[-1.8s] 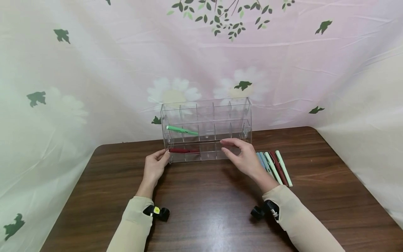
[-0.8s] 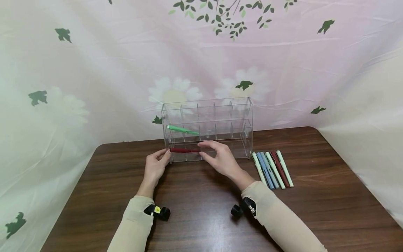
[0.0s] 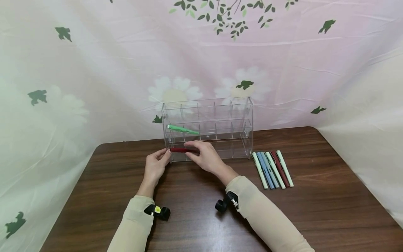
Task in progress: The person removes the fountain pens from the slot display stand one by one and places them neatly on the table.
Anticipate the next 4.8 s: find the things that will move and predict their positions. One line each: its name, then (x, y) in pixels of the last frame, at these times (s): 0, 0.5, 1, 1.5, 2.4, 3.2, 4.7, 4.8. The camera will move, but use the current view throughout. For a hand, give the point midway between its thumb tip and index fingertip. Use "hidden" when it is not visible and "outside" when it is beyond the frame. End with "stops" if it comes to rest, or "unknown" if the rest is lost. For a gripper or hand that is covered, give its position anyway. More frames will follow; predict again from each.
dark red fountain pen: (184, 150) (185, 150) (186, 150) (188, 147) (197, 142) (212, 140) (241, 148) (242, 148)
right hand: (186, 150) (184, 151) (183, 150) (185, 147) (195, 141) (211, 138) (242, 145) (244, 145)

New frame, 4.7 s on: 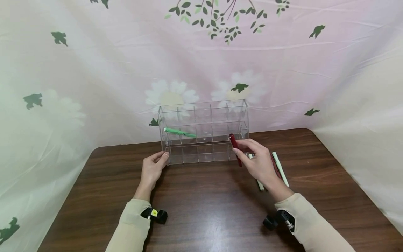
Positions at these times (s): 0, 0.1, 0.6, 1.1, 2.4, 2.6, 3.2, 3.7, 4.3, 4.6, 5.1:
dark red fountain pen: (236, 150) (238, 150) (251, 154) (261, 156) (282, 161) (283, 162) (285, 166) (285, 167) stops
right hand: (238, 147) (240, 147) (253, 150) (265, 151) (286, 157) (288, 158) (289, 161) (290, 162) (289, 157) (284, 155) (275, 151)

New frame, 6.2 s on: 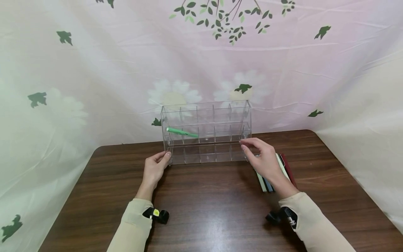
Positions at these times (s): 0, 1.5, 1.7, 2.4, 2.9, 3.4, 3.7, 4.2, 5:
bright green fountain pen: (183, 132) (183, 132) (183, 132) (183, 132) (182, 132) (183, 132) (183, 131) (185, 127) (195, 123)
right hand: (245, 144) (206, 138) (201, 136) (188, 133) (183, 132) (181, 131) (181, 131) (184, 125) (194, 121)

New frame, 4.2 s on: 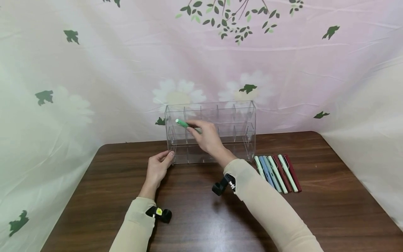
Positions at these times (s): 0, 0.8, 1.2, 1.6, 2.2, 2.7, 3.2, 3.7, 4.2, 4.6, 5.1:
bright green fountain pen: (189, 127) (199, 123) (204, 122) (210, 124) (220, 130) (230, 134) (238, 139) (247, 144) (257, 149) (266, 152) (275, 156)
right hand: (188, 125) (198, 121) (204, 121) (211, 122) (222, 128) (230, 131) (239, 135) (249, 140) (259, 144) (269, 149) (279, 151)

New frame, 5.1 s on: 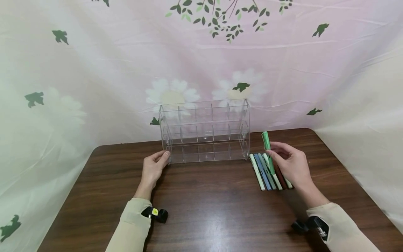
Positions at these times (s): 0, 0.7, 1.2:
bright green fountain pen: (269, 153) (287, 158) (293, 164)
right hand: (273, 148) (291, 152) (296, 157)

